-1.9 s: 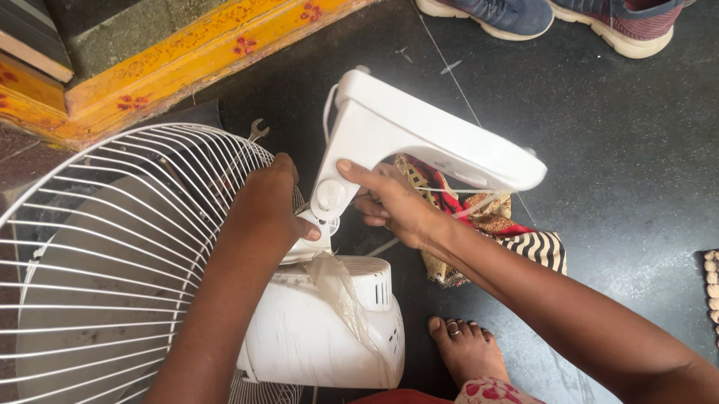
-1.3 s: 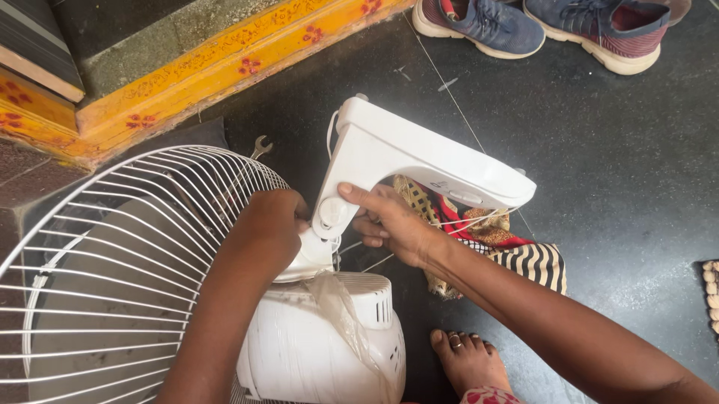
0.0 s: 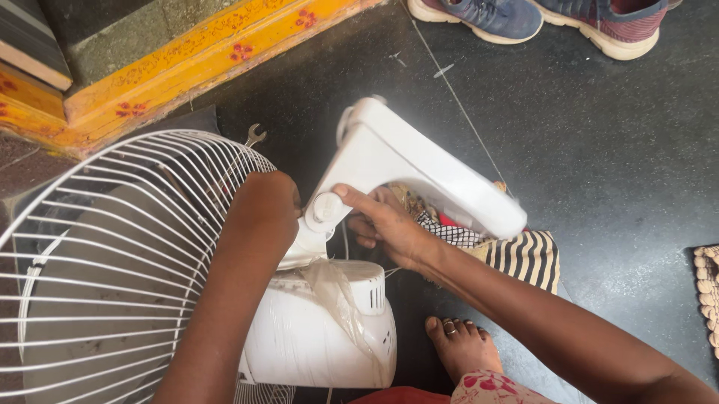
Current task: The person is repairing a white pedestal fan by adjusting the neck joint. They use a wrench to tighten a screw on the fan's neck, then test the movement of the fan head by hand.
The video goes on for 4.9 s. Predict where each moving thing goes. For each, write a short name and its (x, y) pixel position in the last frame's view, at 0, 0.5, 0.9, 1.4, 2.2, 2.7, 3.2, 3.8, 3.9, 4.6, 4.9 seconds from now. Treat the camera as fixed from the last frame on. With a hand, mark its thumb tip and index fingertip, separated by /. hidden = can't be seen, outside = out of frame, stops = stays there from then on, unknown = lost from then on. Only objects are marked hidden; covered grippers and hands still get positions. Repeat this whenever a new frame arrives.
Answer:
white electric fan: (292, 285) (293, 285) (289, 285) (268, 284) (260, 287) (264, 291) (266, 290) (266, 295) (266, 292) (256, 283) (255, 283)
left hand: (285, 210)/(294, 203) (288, 207)/(293, 202) (282, 206)/(284, 204) (274, 213)/(269, 202) (269, 130)/(262, 145) (332, 175)/(314, 168) (313, 165)/(295, 178) (331, 181)/(297, 169) (327, 179)/(290, 170) (274, 150)/(262, 172) (264, 141)/(257, 175)
right hand: (340, 190)/(347, 224) (335, 193)/(355, 216) (326, 192)/(338, 221) (303, 184)/(315, 213) (288, 184)/(305, 201) (307, 191)/(316, 209) (298, 194)/(321, 200) (310, 201)/(328, 218) (308, 200)/(326, 218) (271, 176)/(290, 200) (267, 155)/(283, 195)

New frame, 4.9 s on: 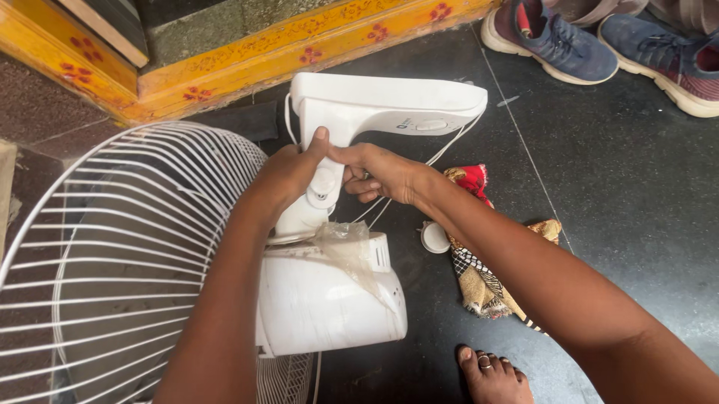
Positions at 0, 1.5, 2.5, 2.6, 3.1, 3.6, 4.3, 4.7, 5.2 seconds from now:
white electric fan: (292, 263) (302, 273) (304, 274) stops
left hand: (324, 130)/(309, 163) (333, 131)/(323, 127) (347, 137)/(331, 136) (348, 138)/(332, 138) (375, 157)/(347, 136) (335, 120)/(340, 129) (316, 109)/(323, 126) (321, 116)/(314, 128) (319, 115)/(310, 120)
right hand: (326, 143)/(333, 184) (348, 284)/(359, 268) (345, 227)/(334, 232) (345, 226)/(331, 230) (343, 227)/(327, 221) (343, 227)/(327, 216) (339, 221)/(332, 230) (345, 214)/(331, 217) (347, 218)/(331, 213)

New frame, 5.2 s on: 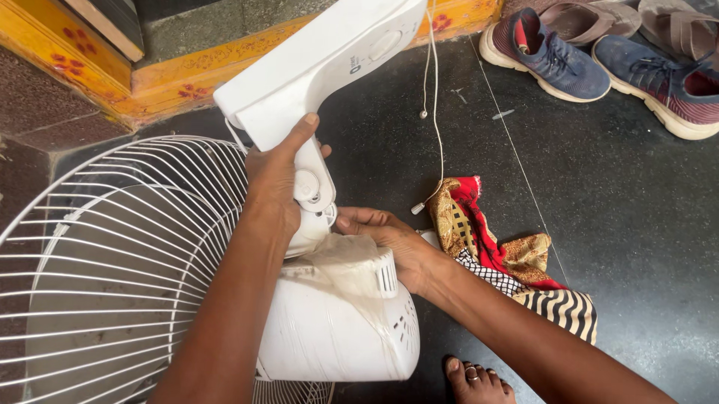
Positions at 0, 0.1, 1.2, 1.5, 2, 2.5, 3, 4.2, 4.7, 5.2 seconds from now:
left hand: (317, 120)/(307, 124) (314, 116)/(307, 121) (334, 136)/(323, 129) (317, 127)/(301, 119) (312, 119)/(290, 113) (336, 133)/(317, 122) (357, 151)/(344, 132) (386, 185)/(359, 146) (365, 164)/(350, 144) (368, 186)/(354, 148)
right hand: (342, 224)/(325, 219) (342, 225)/(325, 218) (339, 232)/(322, 217) (337, 230)/(327, 228) (338, 227)/(323, 215) (356, 201)/(335, 213) (358, 189)/(328, 213) (380, 194)/(354, 236) (360, 198)/(368, 227) (336, 224)/(337, 239)

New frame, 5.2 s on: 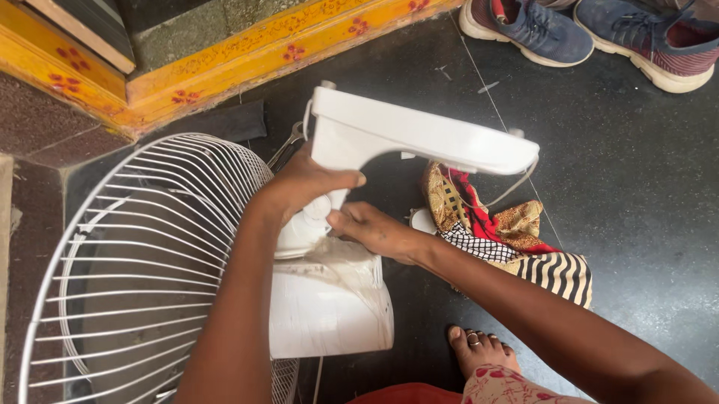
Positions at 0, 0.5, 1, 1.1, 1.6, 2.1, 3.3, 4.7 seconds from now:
white electric fan: (294, 274) (296, 275) (302, 270) (301, 271) (303, 271) (301, 273) (262, 276) outside
left hand: (360, 181)/(344, 146) (357, 175)/(347, 153) (351, 154)/(346, 155) (349, 153)/(345, 155) (350, 152)/(336, 142) (359, 137)/(352, 129) (258, 129)/(246, 124) (112, 320)/(103, 254)
right hand: (332, 221)/(336, 236) (335, 212)/(336, 221) (335, 191)/(323, 221) (334, 191)/(321, 222) (323, 226)/(325, 229) (322, 227)/(339, 234) (337, 307)/(366, 253) (193, 366)/(199, 325)

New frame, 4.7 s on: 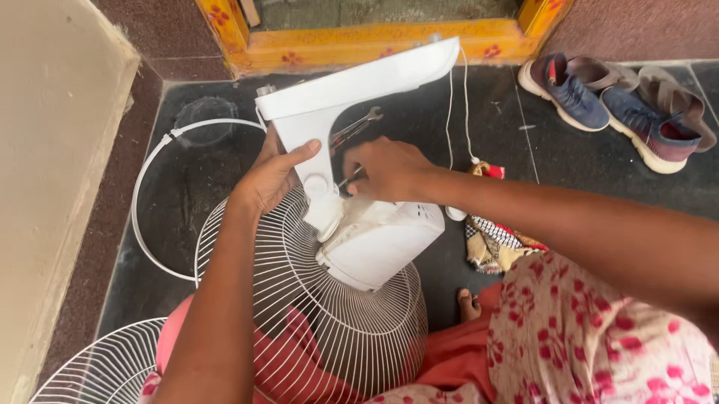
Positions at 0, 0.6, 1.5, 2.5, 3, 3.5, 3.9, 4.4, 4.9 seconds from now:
white electric fan: (328, 245) (329, 252) (332, 251) (340, 243) (340, 241) (342, 244) (343, 247) (346, 251) (347, 253)
small metal screw: hidden hidden (366, 150) (353, 168) (353, 162) (353, 166) (370, 171) hidden hidden
left hand: (317, 146)/(290, 115) (313, 149)/(283, 120) (310, 156)/(291, 126) (321, 165)/(307, 136) (339, 152)/(327, 127) (313, 139)/(312, 133) (322, 140)/(318, 130) (323, 146)/(318, 135) (340, 209)/(313, 185)
right hand: (349, 197)/(350, 178) (326, 197)/(307, 178) (369, 163)/(349, 158) (358, 160)/(359, 170) (360, 154)/(359, 165) (358, 157)/(356, 168) (355, 145)/(352, 159) (331, 162)/(327, 155) (315, 171)/(325, 147)

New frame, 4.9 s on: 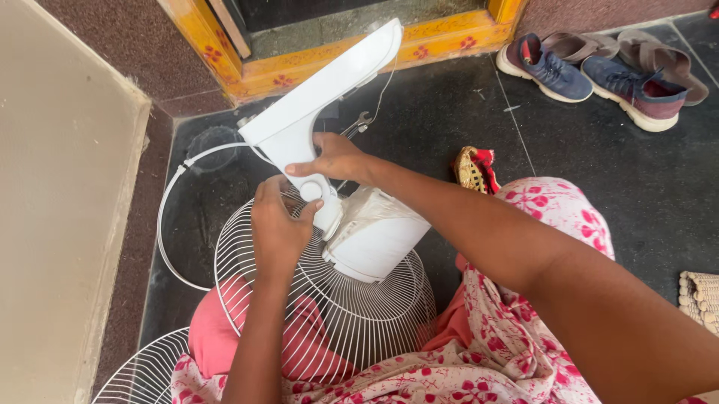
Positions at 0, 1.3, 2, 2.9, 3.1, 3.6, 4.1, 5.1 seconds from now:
left hand: (317, 202)/(290, 184) (306, 200)/(295, 176) (311, 201)/(304, 176) (304, 195)/(299, 166) (305, 195)/(299, 163) (306, 193)/(301, 183) (303, 140)/(299, 148) (293, 163)/(287, 154)
right hand: (291, 172)/(301, 151) (286, 170)/(304, 150) (297, 168)/(309, 161) (300, 161)/(321, 171) (299, 165)/(322, 174) (293, 168)/(318, 175) (292, 174)/(321, 174) (345, 188)/(347, 181)

